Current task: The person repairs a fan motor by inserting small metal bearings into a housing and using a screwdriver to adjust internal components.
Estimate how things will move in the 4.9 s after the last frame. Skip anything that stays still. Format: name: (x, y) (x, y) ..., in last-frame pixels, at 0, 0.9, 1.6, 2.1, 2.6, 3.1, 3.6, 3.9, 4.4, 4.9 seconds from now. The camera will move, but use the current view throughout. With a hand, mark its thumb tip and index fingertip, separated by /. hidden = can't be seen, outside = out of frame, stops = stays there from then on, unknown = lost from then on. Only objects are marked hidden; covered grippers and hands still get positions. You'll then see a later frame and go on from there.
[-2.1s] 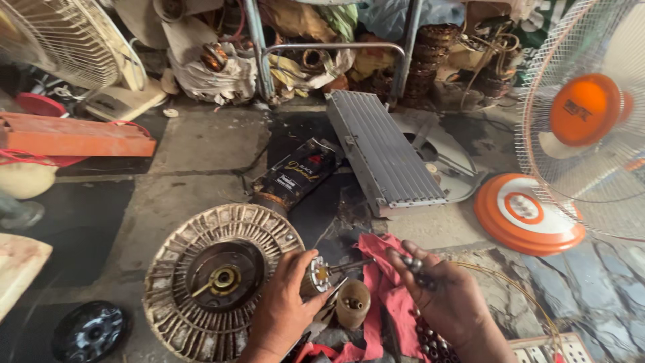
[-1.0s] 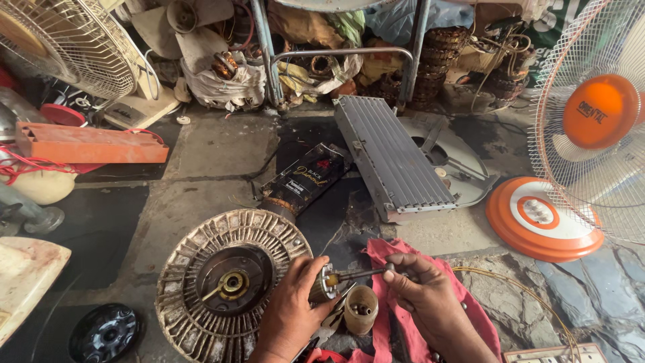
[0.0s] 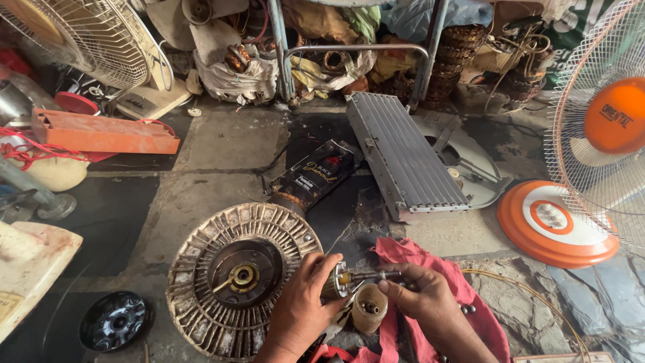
handful of small metal bearings: (399, 279) (425, 291) (418, 282) (418, 295) (406, 270) (397, 275) (398, 273) (428, 284) (424, 288) (408, 270)
right hand: (383, 286)/(379, 275) (418, 265)/(400, 264) (395, 284)/(390, 277) (421, 265)/(398, 263) (406, 275)/(398, 266) (389, 281)/(386, 274) (388, 281)/(385, 272) (428, 259)/(420, 258) (422, 269)/(408, 262) (409, 270)/(400, 265)

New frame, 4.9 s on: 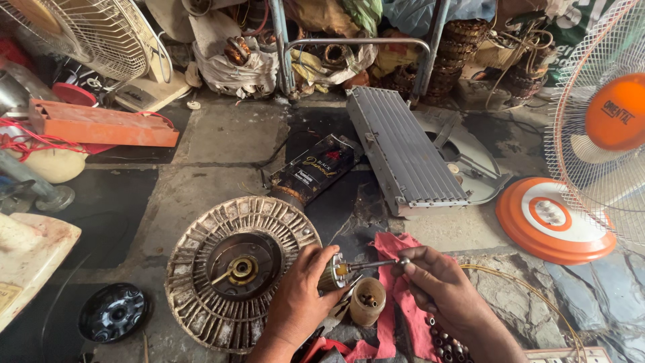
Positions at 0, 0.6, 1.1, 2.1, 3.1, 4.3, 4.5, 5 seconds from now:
handful of small metal bearings: (408, 265) (401, 269) (411, 267) (414, 275) (398, 269) (415, 279) (406, 265) (419, 262)
right hand: (409, 265)/(400, 260) (394, 277)/(392, 265) (406, 268)/(404, 261) (423, 261)/(404, 256) (392, 278)/(390, 267) (417, 263)/(400, 252) (405, 268)/(397, 259) (410, 264)/(405, 257)

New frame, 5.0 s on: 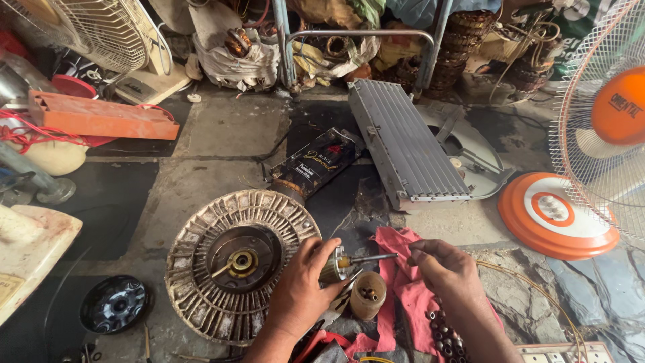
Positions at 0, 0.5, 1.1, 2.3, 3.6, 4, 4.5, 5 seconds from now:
handful of small metal bearings: (420, 256) (420, 264) (413, 264) (465, 297) (452, 295) (457, 298) (497, 268) (425, 276)
right hand: (411, 258)/(405, 251) (432, 258)/(420, 254) (400, 272)/(398, 255) (452, 304)/(471, 287) (441, 302)/(454, 286) (454, 291)/(459, 284) (501, 257)/(486, 244) (424, 260)/(417, 256)

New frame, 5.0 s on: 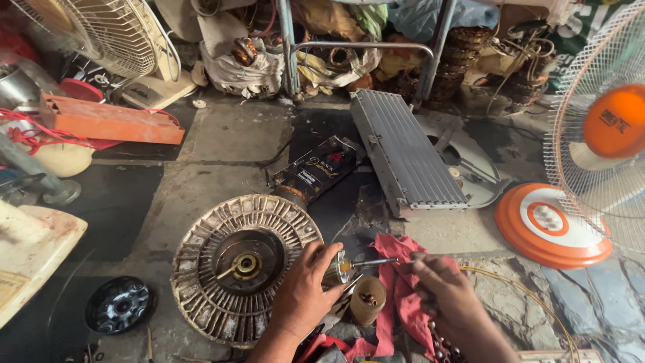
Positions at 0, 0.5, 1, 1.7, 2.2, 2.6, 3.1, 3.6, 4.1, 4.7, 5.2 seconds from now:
handful of small metal bearings: (423, 280) (415, 269) (406, 270) (442, 283) (426, 275) (406, 264) (395, 267) (392, 267) (394, 283) (413, 271) (403, 267)
right hand: (422, 264)/(415, 261) (398, 273)/(396, 262) (392, 274)/(391, 265) (435, 256)/(426, 257) (427, 256)/(413, 249) (403, 266)/(395, 257) (388, 271)/(384, 264) (386, 272)/(382, 267) (387, 283)/(385, 271) (413, 260)/(400, 251) (395, 271)/(392, 262)

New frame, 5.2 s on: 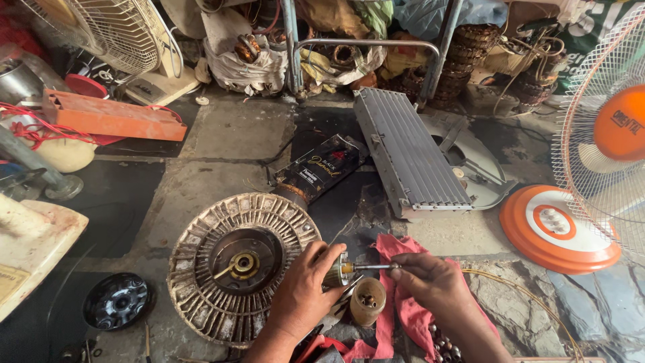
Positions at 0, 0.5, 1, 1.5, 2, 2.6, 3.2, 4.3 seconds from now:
handful of small metal bearings: (405, 269) (410, 269) (427, 278) (420, 275) (412, 264) (410, 270) (429, 269) (411, 266)
right hand: (397, 273)/(394, 263) (402, 269)/(400, 264) (427, 266)/(417, 263) (427, 251)/(409, 253) (407, 266)/(402, 255) (395, 275)/(394, 262) (413, 266)/(411, 260) (406, 268)/(400, 258)

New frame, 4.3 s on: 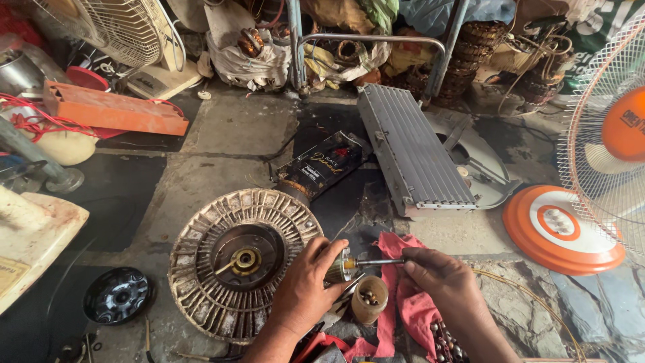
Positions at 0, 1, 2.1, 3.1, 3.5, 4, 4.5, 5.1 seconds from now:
handful of small metal bearings: (413, 264) (406, 275) hidden (450, 334) (446, 331) (455, 320) (412, 299) (406, 288)
right hand: (409, 267)/(403, 256) (390, 280)/(391, 266) (487, 304)/(488, 290) (448, 355)/(434, 317) (451, 350)/(435, 304) (451, 335)/(446, 320) (402, 297)/(398, 294) (410, 280)/(396, 270)

